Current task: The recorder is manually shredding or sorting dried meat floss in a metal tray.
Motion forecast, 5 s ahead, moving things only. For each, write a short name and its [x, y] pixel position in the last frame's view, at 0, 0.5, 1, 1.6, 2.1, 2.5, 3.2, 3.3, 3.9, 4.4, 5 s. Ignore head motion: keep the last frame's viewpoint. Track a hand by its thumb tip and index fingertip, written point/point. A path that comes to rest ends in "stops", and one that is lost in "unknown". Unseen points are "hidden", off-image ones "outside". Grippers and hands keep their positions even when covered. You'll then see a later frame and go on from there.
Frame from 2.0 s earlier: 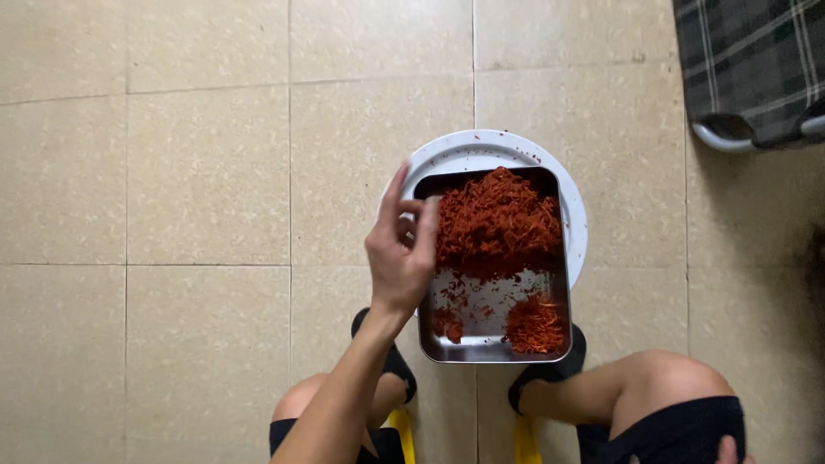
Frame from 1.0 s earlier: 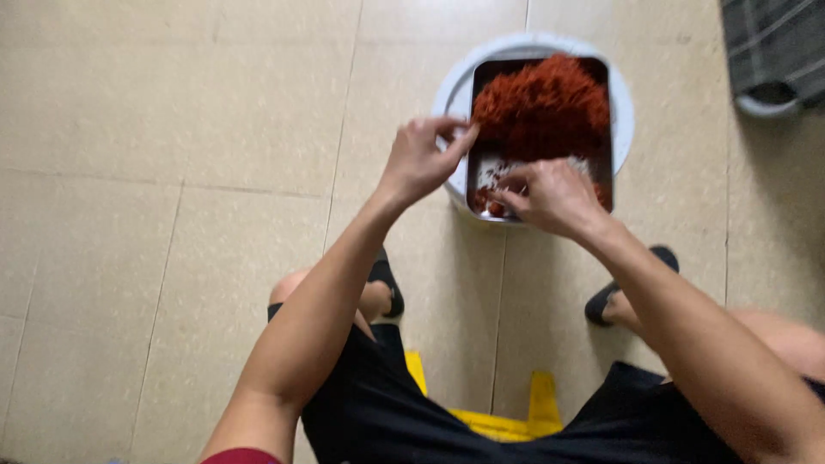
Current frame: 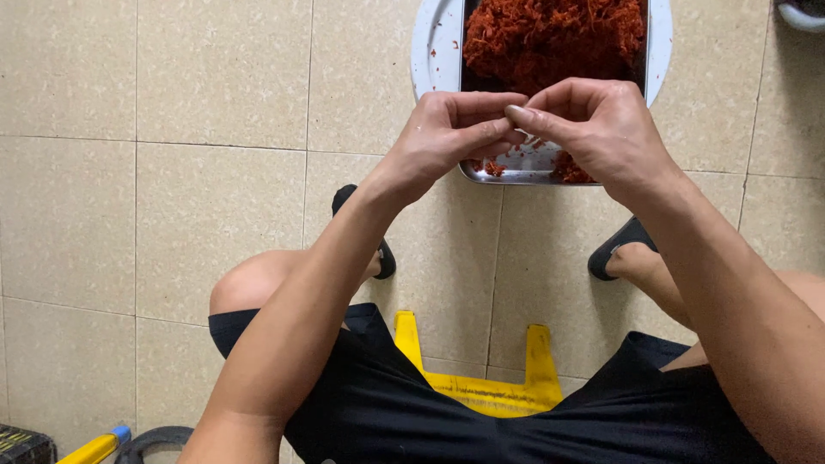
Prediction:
small clump of red meat floss: [514, 121] [474, 109] [482, 127] [502, 121] [508, 126] [503, 134] [501, 105] [499, 113] [501, 126] [489, 118] [493, 122]
left hand: [507, 123]/[521, 96] [467, 100]/[487, 85] [475, 110]/[488, 119] [504, 119]/[516, 106] [508, 126]/[512, 121] [504, 135]/[505, 131] [489, 106]/[502, 108] [492, 113]/[507, 117] [506, 131]/[513, 129] [483, 114]/[489, 106] [487, 121]/[494, 127]
right hand: [523, 117]/[526, 112] [519, 134]/[523, 126] [511, 136]/[520, 132] [519, 113]/[518, 116] [519, 108]/[525, 111] [543, 89]/[543, 94] [519, 95]/[519, 103] [511, 103]/[515, 104] [509, 113]/[514, 118] [509, 117]/[515, 124] [513, 122]/[517, 113]

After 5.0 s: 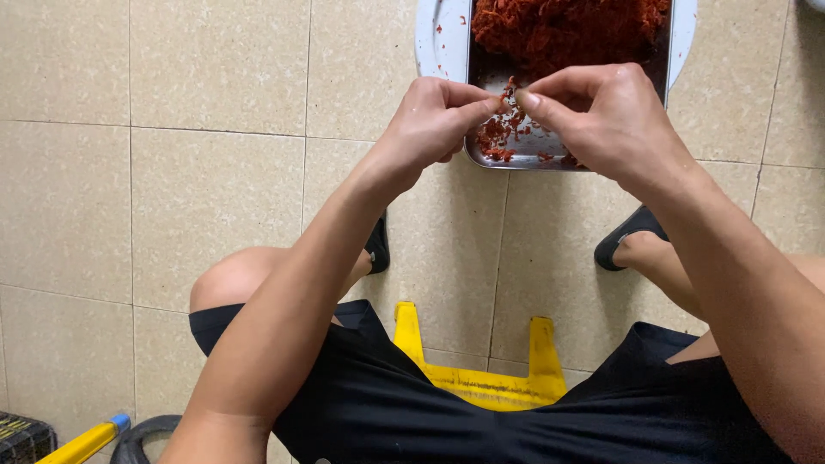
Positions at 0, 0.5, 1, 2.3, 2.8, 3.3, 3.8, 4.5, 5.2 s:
left hand: [497, 102]/[504, 109] [482, 103]/[485, 106] [471, 131]/[475, 142] [498, 130]/[509, 118] [516, 116]/[507, 115] [514, 120]/[509, 113] [506, 116]/[503, 109] [502, 153]/[488, 150] [502, 132]/[497, 126]
right hand: [526, 102]/[529, 94] [507, 115]/[512, 133] [509, 157]/[515, 144] [510, 121]/[514, 113] [517, 102]/[528, 106] [521, 102]/[531, 100] [529, 94]/[541, 103] [527, 119]/[532, 108] [508, 115]/[519, 116]

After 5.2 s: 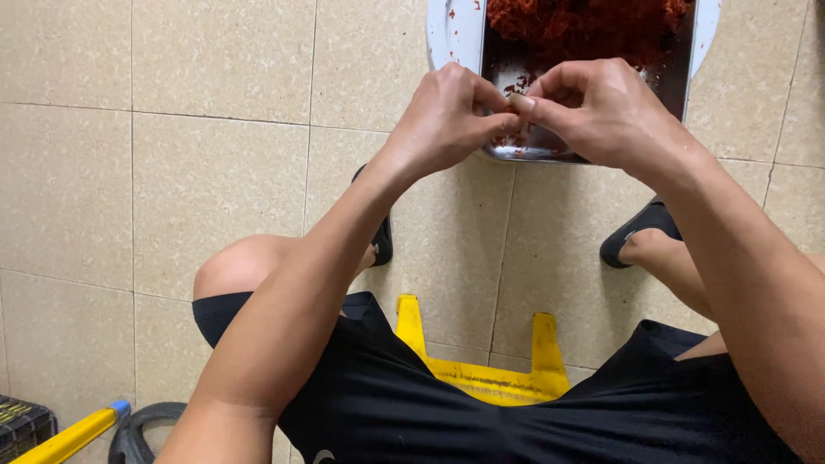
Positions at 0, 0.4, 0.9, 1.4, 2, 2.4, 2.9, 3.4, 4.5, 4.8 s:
orange-red piece of dried meat: [517, 111] [532, 98] [539, 88] [539, 66] [532, 71] [535, 73] [540, 64] [530, 66] [555, 62] [551, 63]
left hand: [515, 121]/[510, 115] [503, 101]/[508, 98] [533, 82]/[533, 95] [530, 59]/[534, 69] [527, 64]/[536, 79] [527, 59]/[524, 88] [529, 56]/[535, 80] [517, 51]/[507, 85] [549, 63]/[551, 84] [528, 52]/[536, 85]
right hand: [522, 103]/[533, 105] [548, 96]/[542, 110] [548, 76]/[545, 96] [550, 62]/[544, 77] [543, 65]/[541, 78] [554, 59]/[549, 74] [556, 53]/[552, 70] [551, 63]/[532, 76] [575, 54]/[555, 65] [575, 46]/[552, 69]

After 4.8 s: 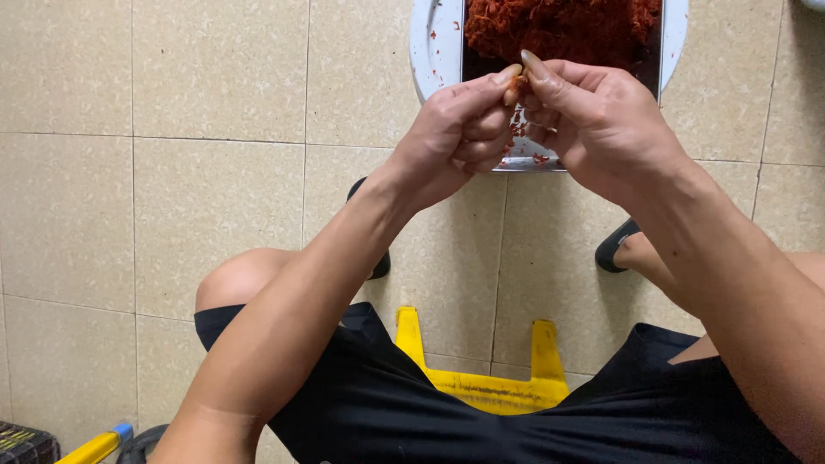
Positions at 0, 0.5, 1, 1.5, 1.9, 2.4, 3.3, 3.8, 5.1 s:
orange-red piece of dried meat: [521, 81] [504, 76] [507, 81] [528, 76] [528, 82] [515, 83] [516, 89] [525, 89] [515, 95]
left hand: [499, 72]/[509, 103] [495, 76]/[514, 95] [498, 76]/[502, 105] [502, 77]/[511, 113] [507, 81]/[518, 103] [511, 84]/[523, 94] [508, 88]/[523, 91] [513, 93]/[531, 90] [506, 93]/[512, 110]
right hand: [541, 65]/[523, 87] [510, 81]/[519, 71] [516, 81]/[522, 79] [553, 46]/[542, 72] [551, 64]/[535, 79] [530, 75]/[523, 90] [524, 77]/[520, 89] [529, 72]/[532, 85] [527, 85]/[532, 88]

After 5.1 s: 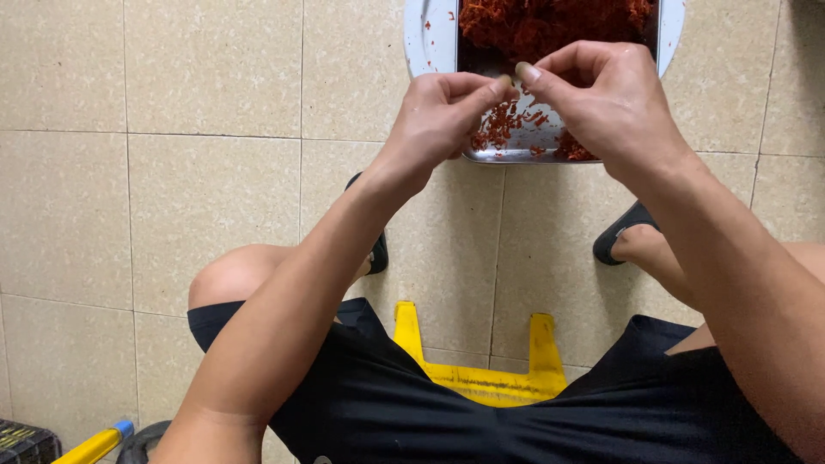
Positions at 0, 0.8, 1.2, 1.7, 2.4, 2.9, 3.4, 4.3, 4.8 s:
orange-red piece of dried meat: [513, 85] [489, 80] [516, 73] [517, 73] [510, 47] [513, 33] [532, 36] [496, 69] [512, 55]
left hand: [504, 83]/[511, 101] [483, 72]/[485, 102] [506, 81]/[519, 67] [508, 81]/[519, 73] [493, 44]/[508, 83] [496, 36]/[509, 79] [515, 38]/[527, 71] [484, 59]/[498, 98] [510, 58]/[524, 89]
right hand: [525, 75]/[530, 78] [503, 93]/[512, 82] [527, 71]/[529, 64] [527, 66]/[530, 72] [534, 55]/[518, 69] [532, 49]/[517, 71] [550, 37]/[525, 54] [523, 65]/[514, 69] [527, 52]/[515, 70]

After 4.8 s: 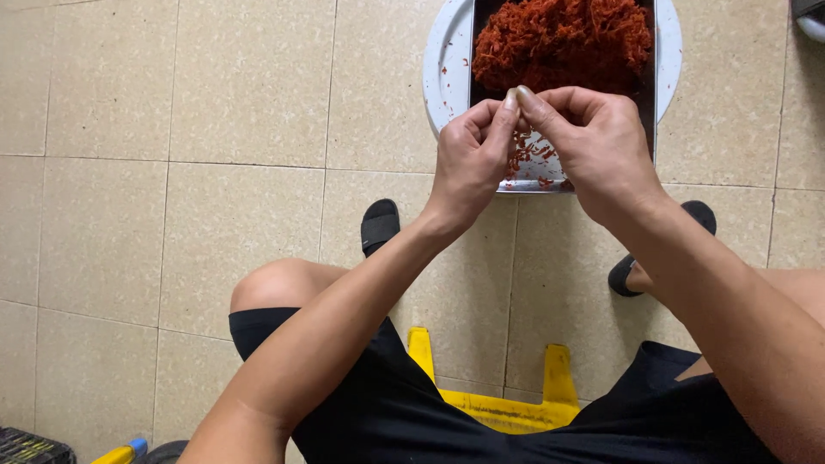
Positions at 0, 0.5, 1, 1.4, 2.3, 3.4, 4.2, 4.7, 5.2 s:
orange-red piece of dried meat: [516, 98] [521, 101] [525, 152] [518, 145] [507, 73] [546, 48] [539, 69] [522, 53] [509, 44]
left hand: [514, 100]/[528, 127] [522, 103]/[531, 129] [525, 152]/[509, 154] [511, 145]/[508, 142] [497, 69]/[511, 105] [556, 49]/[571, 79] [536, 69]/[540, 113] [519, 62]/[530, 94] [511, 49]/[525, 86]
right hand: [528, 96]/[519, 111] [527, 105]/[541, 114] [535, 121]/[544, 124] [540, 121]/[530, 91] [522, 94]/[512, 96] [568, 62]/[541, 63] [554, 69]/[527, 77] [551, 68]/[526, 66] [516, 48]/[515, 68]

